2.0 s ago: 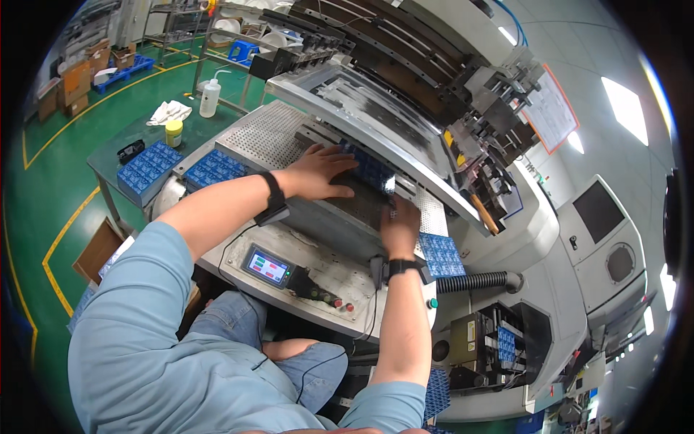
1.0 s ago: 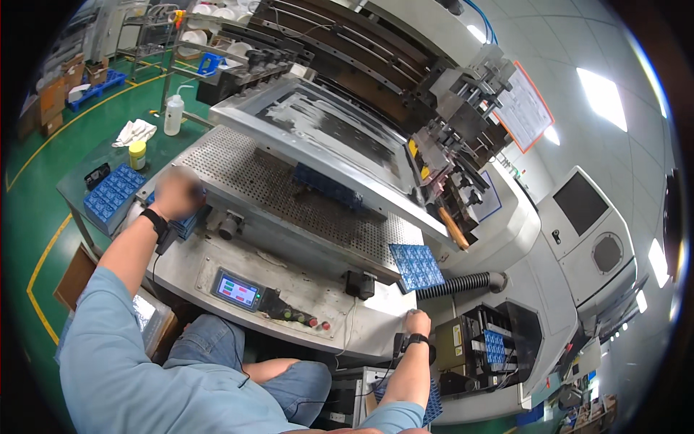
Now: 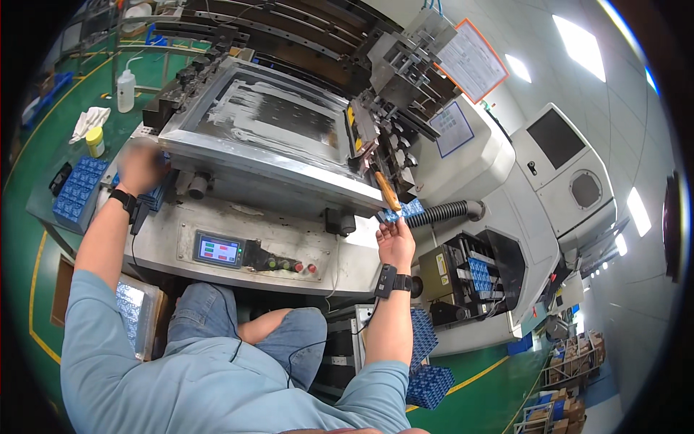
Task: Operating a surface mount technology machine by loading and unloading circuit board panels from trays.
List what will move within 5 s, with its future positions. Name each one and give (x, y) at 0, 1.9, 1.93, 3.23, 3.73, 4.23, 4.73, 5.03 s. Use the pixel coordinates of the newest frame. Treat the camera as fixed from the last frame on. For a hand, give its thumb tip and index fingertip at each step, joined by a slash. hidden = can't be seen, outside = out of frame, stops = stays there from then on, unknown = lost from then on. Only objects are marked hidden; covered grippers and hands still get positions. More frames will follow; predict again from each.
blue circuit board panel: (401, 210) (434, 369) (433, 369) hidden hidden hidden hidden hidden
blue circuit board panel: (155, 187) (155, 187) (155, 187) (155, 187) (155, 187) (155, 187) (140, 180) (109, 158)
left hand: (166, 167)/(157, 144) (125, 152)/(131, 143) (126, 152)/(131, 143) (139, 157)/(142, 149) (170, 167)/(160, 144) (174, 166)/(163, 142) (148, 158)/(136, 138) (122, 155)/(115, 137)
right hand: (402, 219)/(394, 219) (429, 382)/(429, 388) (429, 383)/(429, 388) (432, 356)/(433, 357) (302, 290)/(304, 290) (307, 304)/(301, 305) (311, 303)/(305, 302) (313, 302)/(306, 300)

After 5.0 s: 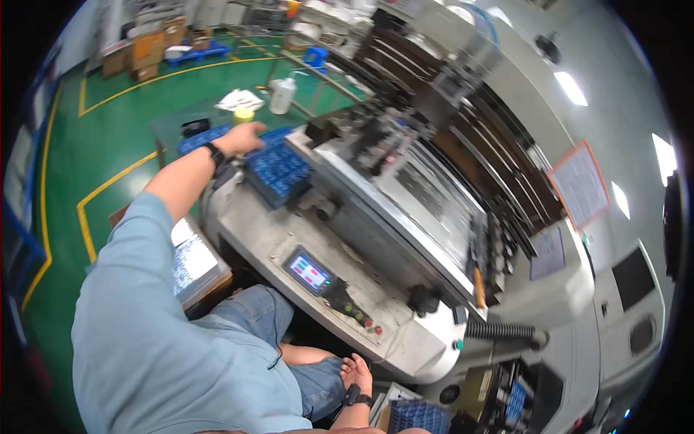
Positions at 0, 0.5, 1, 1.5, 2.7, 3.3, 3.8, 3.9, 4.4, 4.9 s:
blue circuit board panel: hidden hidden (416, 200) (415, 198) (471, 295) (475, 287) stops
blue circuit board panel: (271, 139) (289, 140) (298, 145) (301, 137) (296, 128) (348, 128) (429, 200) (424, 197) stops
left hand: (264, 145)/(264, 127) (276, 162)/(280, 146) (284, 169)/(284, 161) (284, 170)/(288, 159) (272, 146)/(273, 139) (322, 123)/(327, 113) (413, 185)/(410, 175) (402, 193)/(398, 181) (392, 204)/(395, 187) (393, 205)/(396, 187)
right hand: (359, 359)/(353, 355) (359, 360)/(354, 356) (348, 361)/(347, 354) (448, 238)/(451, 243) (496, 326)/(489, 323) (487, 281)/(495, 276) (437, 236)/(444, 230) stops

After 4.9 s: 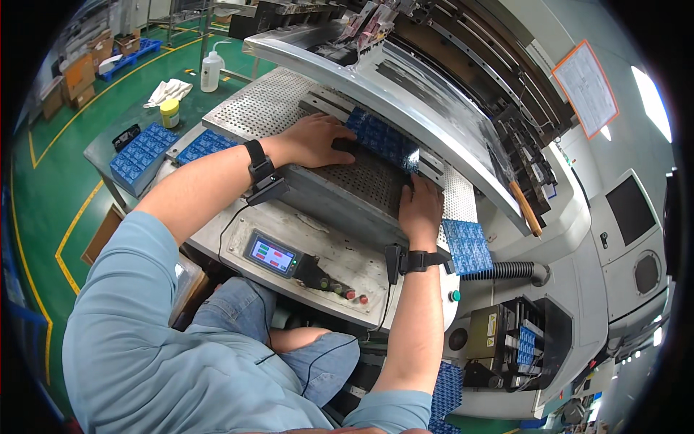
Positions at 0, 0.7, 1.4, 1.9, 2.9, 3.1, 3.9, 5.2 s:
blue circuit board panel: (467, 246) (467, 246) (467, 246) (467, 246) (474, 267) (472, 268) (493, 392) (447, 431)
right hand: (408, 187)/(415, 174) (408, 186)/(416, 175) (359, 279)/(360, 269) (447, 290)/(456, 288) (469, 282)/(461, 277) (470, 275)/(461, 273) (481, 411)/(478, 412) outside

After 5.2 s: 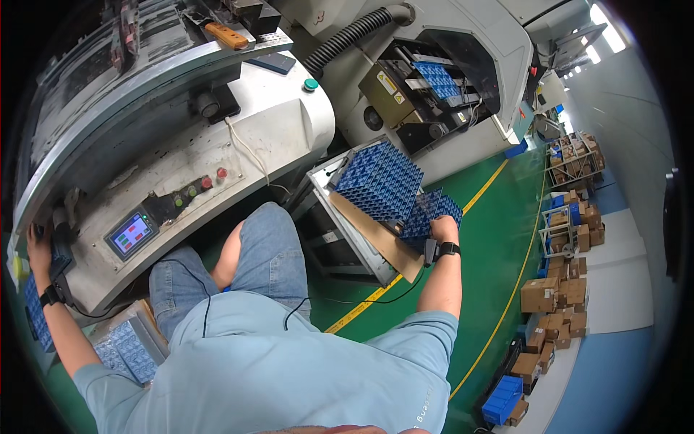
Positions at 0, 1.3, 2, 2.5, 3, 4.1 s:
left hand: (39, 236)/(43, 217) (51, 225)/(37, 218) (55, 218)/(38, 215) stops
right hand: (432, 222)/(432, 224) (412, 193)/(416, 181) (238, 339)/(208, 343) (235, 355)/(210, 366) (214, 351)/(191, 366) (213, 348)/(191, 362)

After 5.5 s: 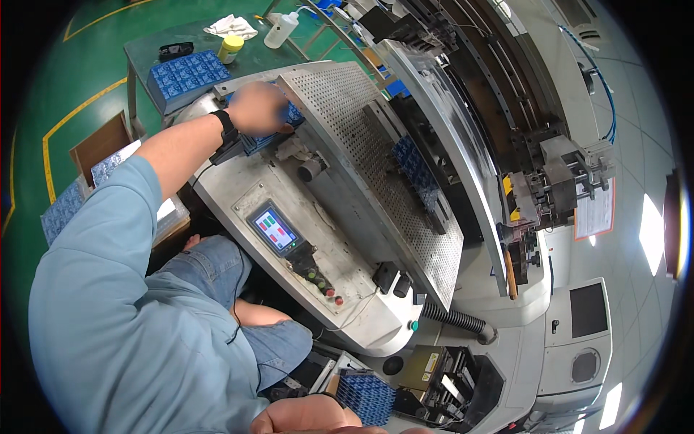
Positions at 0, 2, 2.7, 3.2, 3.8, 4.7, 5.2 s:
blue circuit board panel: hidden outside outside outside outside (450, 423) (451, 383)
left hand: (288, 129)/(287, 97) (283, 129)/(286, 99) (272, 117)/(282, 96) (247, 84)/(261, 89) (244, 86)/(259, 91) (250, 98)/(260, 85) (254, 105)/(264, 87)
right hand: (272, 395)/(268, 396) (350, 328)/(361, 324) (371, 339)/(377, 340) (379, 430)/(380, 431) (359, 428)/(353, 431) outside (443, 395)/(440, 392)

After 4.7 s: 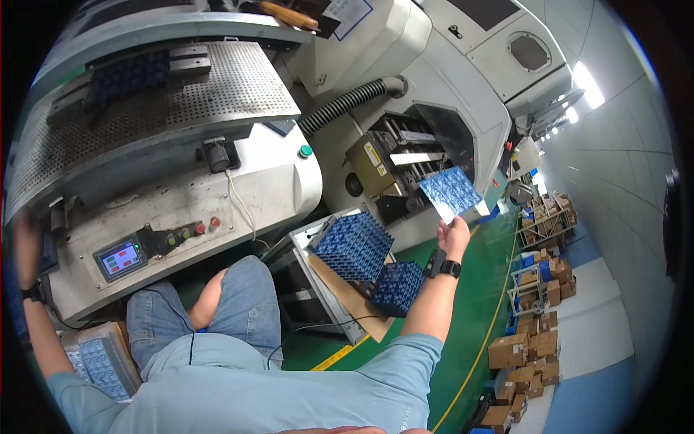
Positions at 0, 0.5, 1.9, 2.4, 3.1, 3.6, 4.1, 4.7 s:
blue circuit board panel: (450, 193) (409, 157) (419, 157) stops
blue circuit board panel: (128, 78) (128, 78) (128, 78) (132, 76) (228, 83) (271, 97) (259, 102) (259, 102)
left hand: (35, 223)/(28, 208) (36, 225)/(26, 209) (48, 217)/(31, 201) (49, 220)/(31, 204) (48, 220)/(32, 204) (35, 229)/(19, 213) unknown
right hand: (457, 217)/(450, 219) (415, 172)/(409, 173) (292, 88)/(291, 86) (199, 74)/(208, 76) (323, 86)/(315, 87) (337, 104)/(328, 105) (346, 104)/(346, 99) (192, 97)/(196, 77)

